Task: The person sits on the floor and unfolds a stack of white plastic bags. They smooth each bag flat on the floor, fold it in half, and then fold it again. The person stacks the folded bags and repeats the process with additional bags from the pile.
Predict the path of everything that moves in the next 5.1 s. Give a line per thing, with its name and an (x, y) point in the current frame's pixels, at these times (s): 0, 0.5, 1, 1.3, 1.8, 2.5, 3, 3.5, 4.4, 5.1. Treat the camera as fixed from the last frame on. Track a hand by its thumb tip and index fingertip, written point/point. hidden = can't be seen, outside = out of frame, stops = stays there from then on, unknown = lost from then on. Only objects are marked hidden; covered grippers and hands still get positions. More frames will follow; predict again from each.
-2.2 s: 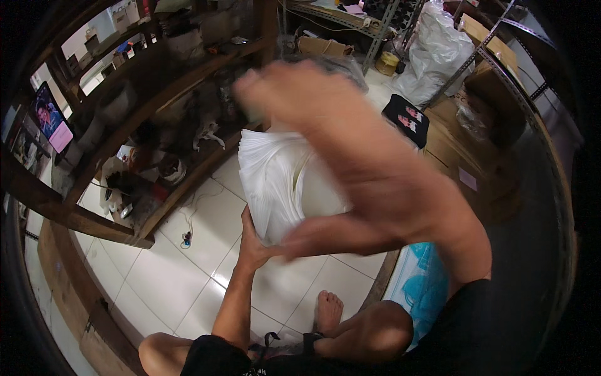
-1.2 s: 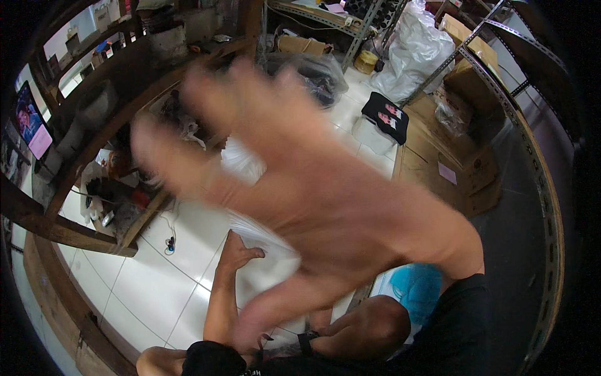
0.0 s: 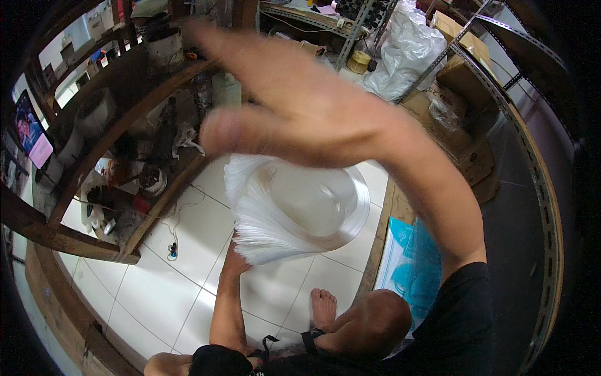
stack of white plastic bags: (296, 207) (268, 227) (276, 213) (286, 205) (296, 214) (272, 196) (298, 201) (308, 214) (280, 246) (287, 244)
left hand: (261, 251)/(253, 236) (259, 250)/(240, 218) (257, 254)/(240, 218) (257, 249)/(242, 218) (265, 248)/(250, 216) (248, 246)/(246, 226) (254, 247)/(261, 222) (263, 245)/(261, 231) (257, 256)/(257, 255) (254, 259)/(253, 257)
right hand: (208, 147)/(206, 38) (283, 282)/(230, 148) (298, 285)/(244, 126) (281, 220)/(258, 70) (236, 196)/(220, 64) (296, 234)/(294, 92) (277, 264)/(308, 235) (292, 261)/(296, 255) (302, 245)/(310, 233) (316, 247)/(312, 240)

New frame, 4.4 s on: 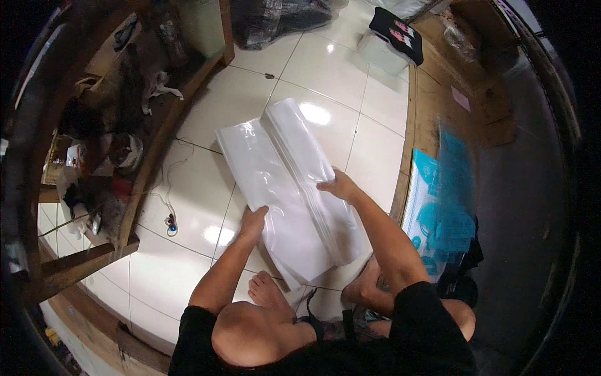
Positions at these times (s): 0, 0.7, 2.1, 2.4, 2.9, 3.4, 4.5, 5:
stack of white plastic bags: (291, 190) (298, 187) (301, 187) stops
left hand: (266, 207)/(265, 203) (263, 210)/(260, 207) (272, 206)/(247, 208) (263, 197)/(242, 195) (260, 194)/(245, 195) (258, 189)/(242, 188) (260, 191)/(252, 191) (257, 191)/(241, 190)
right hand: (317, 187)/(323, 171) (332, 187)/(328, 178) (354, 164)/(352, 162) (355, 153)/(352, 151) (350, 152)/(347, 152) (348, 148)/(343, 146) (354, 157)/(353, 161) (356, 158)/(361, 156)

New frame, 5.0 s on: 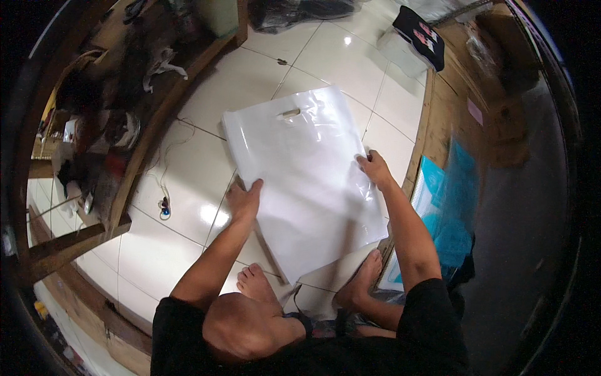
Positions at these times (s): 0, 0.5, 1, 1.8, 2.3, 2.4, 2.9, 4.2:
left hand: (257, 182)/(240, 179) (286, 112)/(281, 98) (290, 113)/(281, 99) (290, 112)/(281, 93) (286, 109)/(285, 98) (281, 108)/(279, 96) (216, 167)/(209, 161) (225, 168)/(213, 166)
right hand: (364, 158)/(369, 156) (343, 255)/(344, 260) (337, 254)/(339, 260) (332, 253)/(335, 252) (334, 252)/(338, 251) (338, 251)/(343, 248) (371, 183)/(373, 181) (372, 185)/(376, 185)

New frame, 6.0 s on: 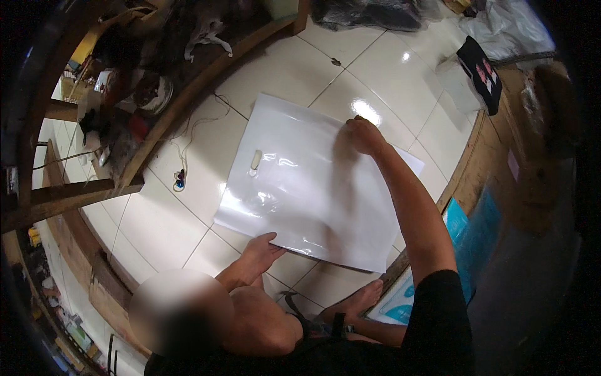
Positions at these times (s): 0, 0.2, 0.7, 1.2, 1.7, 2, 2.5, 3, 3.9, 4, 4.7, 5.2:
left hand: (274, 233)/(282, 235) (260, 241)/(264, 245) (245, 157)/(232, 147) (248, 155)/(233, 145) (248, 153)/(235, 145) (250, 155)/(237, 149) (248, 156)/(237, 151) (249, 157)/(238, 152) (245, 160)/(235, 156) (256, 151)/(247, 144) (306, 188)/(305, 168) (347, 225)/(351, 205)
right hand: (350, 137)/(351, 130) (381, 147)/(390, 133) (391, 215)/(397, 217) (389, 215)/(396, 217) (389, 215)/(395, 217) (389, 216)/(397, 217) (392, 219)/(394, 221) (370, 214)/(388, 200) (355, 218)/(379, 197) stops

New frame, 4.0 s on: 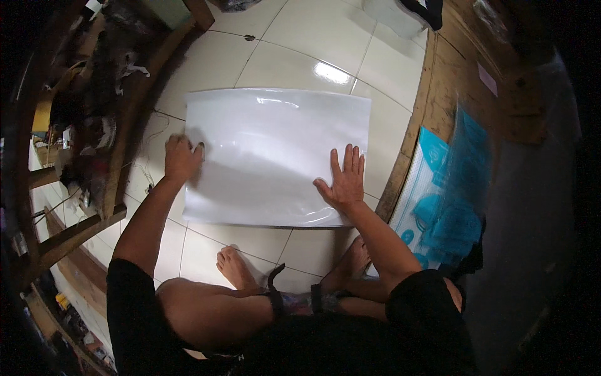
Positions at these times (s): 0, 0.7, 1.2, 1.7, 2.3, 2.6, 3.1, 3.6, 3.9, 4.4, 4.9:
left hand: (201, 148)/(193, 145) (259, 166)/(252, 147) (312, 189)/(310, 168) (247, 196)/(230, 175) (249, 195)/(229, 173) (248, 194)/(231, 173) (308, 213)/(301, 204) (226, 211)/(216, 203) (206, 210)/(196, 205) (301, 196)/(297, 187) (232, 196)/(222, 180)
right hand: (318, 179)/(336, 150) (319, 180)/(337, 152) (321, 179)/(338, 150) (321, 180)/(337, 150) (317, 205)/(330, 176) stops

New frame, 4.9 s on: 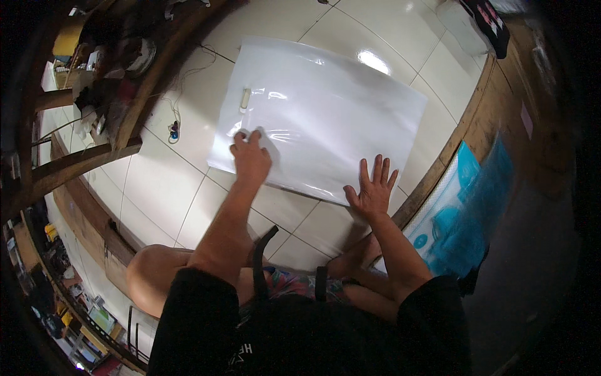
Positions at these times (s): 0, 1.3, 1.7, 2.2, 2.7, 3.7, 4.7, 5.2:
left hand: (263, 152)/(257, 133) (255, 153)/(244, 134) (324, 161)/(323, 129) (322, 163)/(322, 131) (321, 166)/(320, 133) (305, 71)/(295, 55) (283, 65)/(269, 50) (349, 85)/(341, 68)

